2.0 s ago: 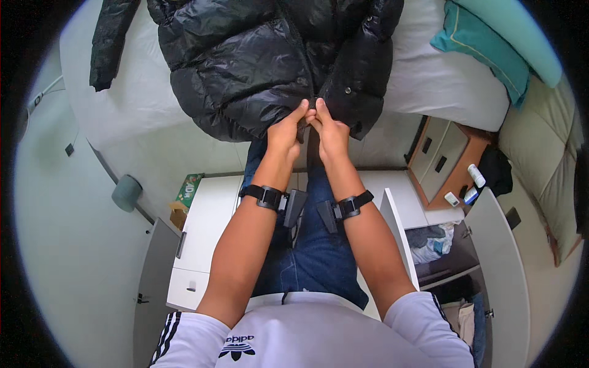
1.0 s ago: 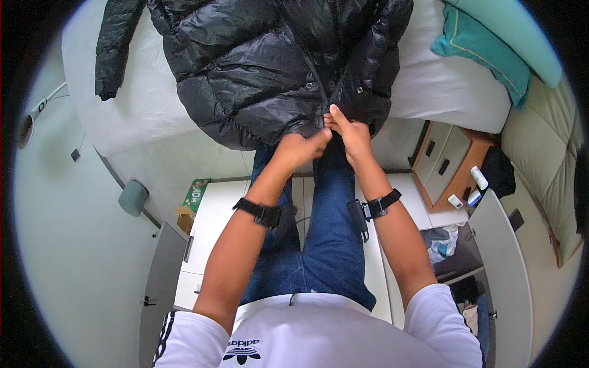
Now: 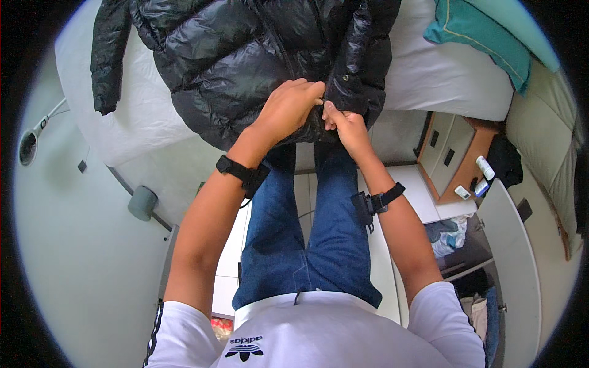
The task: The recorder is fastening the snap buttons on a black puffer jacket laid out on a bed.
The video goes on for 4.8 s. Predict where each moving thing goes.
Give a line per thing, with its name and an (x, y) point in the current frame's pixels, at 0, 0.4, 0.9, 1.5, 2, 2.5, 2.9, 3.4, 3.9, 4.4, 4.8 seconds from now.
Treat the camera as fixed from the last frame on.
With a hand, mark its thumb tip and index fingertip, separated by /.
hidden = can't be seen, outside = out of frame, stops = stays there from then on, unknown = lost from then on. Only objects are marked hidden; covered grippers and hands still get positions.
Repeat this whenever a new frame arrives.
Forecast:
black puffer jacket: (276, 57) (271, 56) (269, 55) (276, 58) (282, 57) (284, 57) (284, 56) (282, 51) (280, 43) (277, 48) (281, 45)
left hand: (314, 101)/(313, 97) (314, 97)/(312, 94) (320, 99)/(318, 96) (268, 5)/(262, 2) (346, 119)/(350, 99) (345, 110)/(345, 104) (343, 95)/(340, 92) (343, 111)/(339, 109) (344, 83)/(342, 74) (325, 95)/(332, 89) (339, 87)/(330, 85)
right hand: (326, 101)/(322, 120) (324, 105)/(322, 123) (323, 89)/(312, 102) (352, 122)/(349, 137) (359, 111)/(348, 130) (356, 105)/(342, 125) (352, 109)/(343, 128) (351, 111)/(337, 131) (359, 115)/(341, 132) (346, 129)/(341, 148) (352, 79)/(348, 66)

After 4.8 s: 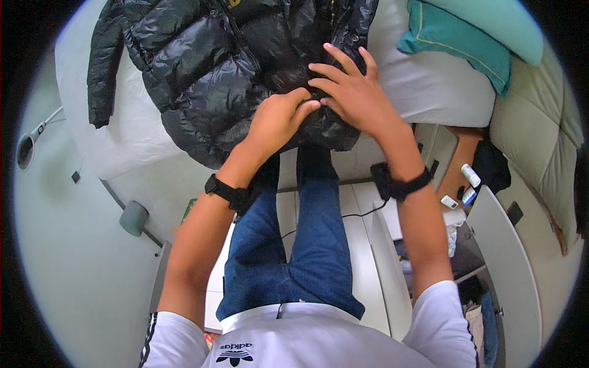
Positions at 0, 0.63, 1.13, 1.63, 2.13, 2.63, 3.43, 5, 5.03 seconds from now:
black puffer jacket: (260, 66) (258, 66) (258, 69) (261, 76) (259, 75) (259, 72) (267, 75) (258, 80) (257, 81)
left hand: (315, 105)/(307, 103) (311, 110)/(305, 122) (313, 133)/(308, 135) (323, 149)/(313, 141) (317, 158)/(316, 149) (319, 160)/(318, 152) (288, 115)/(287, 107) (294, 117)/(294, 109) (293, 117)/(293, 109)
right hand: (326, 95)/(322, 83) (330, 74)/(330, 69) (336, 107)/(332, 120) (324, 123)/(305, 128) (323, 130)/(306, 136) (332, 136)/(316, 139) (332, 138)/(322, 149) (309, 135)/(303, 148) (308, 135)/(303, 148)

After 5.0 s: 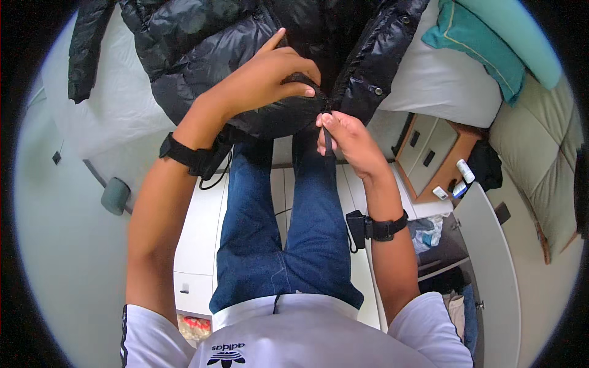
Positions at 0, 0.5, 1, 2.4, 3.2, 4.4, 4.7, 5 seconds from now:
black puffer jacket: (271, 48) (267, 46) (270, 49) (264, 57) stops
left hand: (310, 93)/(310, 85) (308, 94)/(307, 87) (307, 121)/(317, 132) (308, 96)/(314, 96) (254, 101)/(269, 102) (289, 93)/(297, 76) (308, 95)/(309, 86) (312, 92)/(310, 84)

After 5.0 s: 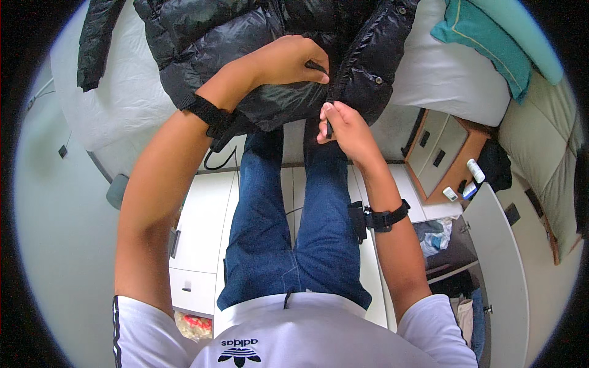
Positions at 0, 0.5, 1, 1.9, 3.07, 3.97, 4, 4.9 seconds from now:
left hand: (324, 80)/(322, 72) (324, 77)/(321, 69) (322, 86)/(322, 78) (318, 93)/(320, 79) (313, 87)/(324, 89) (321, 87)/(332, 89) (321, 87)/(332, 88) (321, 91)/(330, 99)
right hand: (325, 104)/(320, 119) (325, 105)/(320, 121) (324, 101)/(319, 117) (332, 68)/(334, 60) (324, 53)/(332, 49) (320, 54)/(328, 54) (321, 54)/(328, 54) (325, 33)/(333, 29)

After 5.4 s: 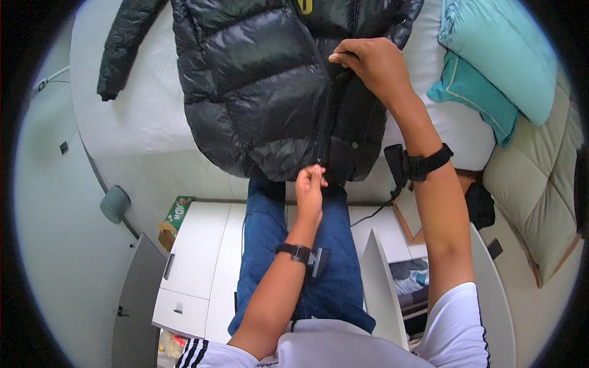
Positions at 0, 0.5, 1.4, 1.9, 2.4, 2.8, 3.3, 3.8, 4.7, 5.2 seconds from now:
black puffer jacket: (290, 74) (277, 22) outside outside outside outside outside outside (285, 22) (279, 6)
left hand: (315, 166)/(319, 171) (310, 184)/(309, 199) (268, 13)/(240, 24) outside outside outside (294, 13)/outside (176, 19)/(189, 13) (307, 74)/(287, 78) (312, 52)/(298, 56)
right hand: (331, 56)/(340, 52) (328, 20)/outside (314, 86)/(327, 66) (371, 13)/(378, 18) (308, 17)/outside (486, 75)/(494, 52) (346, 22)/outside (400, 117)/(396, 103) (305, 36)/(317, 27) (312, 23)/(321, 22)

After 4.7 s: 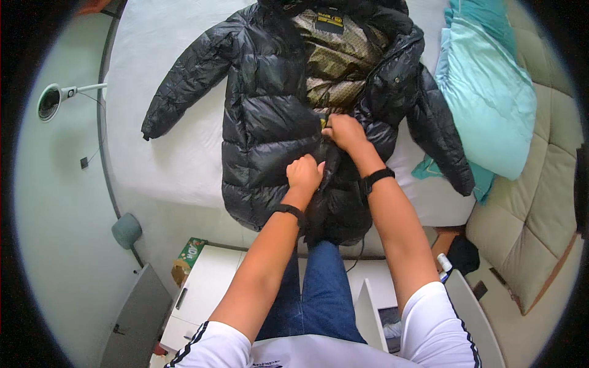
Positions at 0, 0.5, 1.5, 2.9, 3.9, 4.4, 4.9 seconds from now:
black puffer jacket: (308, 120) (306, 108) (302, 132) (298, 184) (295, 213) (290, 224) (287, 227)
left hand: (322, 163)/(306, 164) (327, 147)/(316, 149) (303, 241)/(295, 243) (305, 240)/(306, 237) (307, 267)/(304, 270) (308, 274)/(303, 276) (310, 276)/(302, 276)
right hand: (322, 132)/(331, 124) (329, 129)/(336, 127) (310, 247)/(335, 243) (343, 265)/(342, 264) (344, 272)/(349, 272) (315, 272)/(320, 268) (316, 277)/(312, 270)

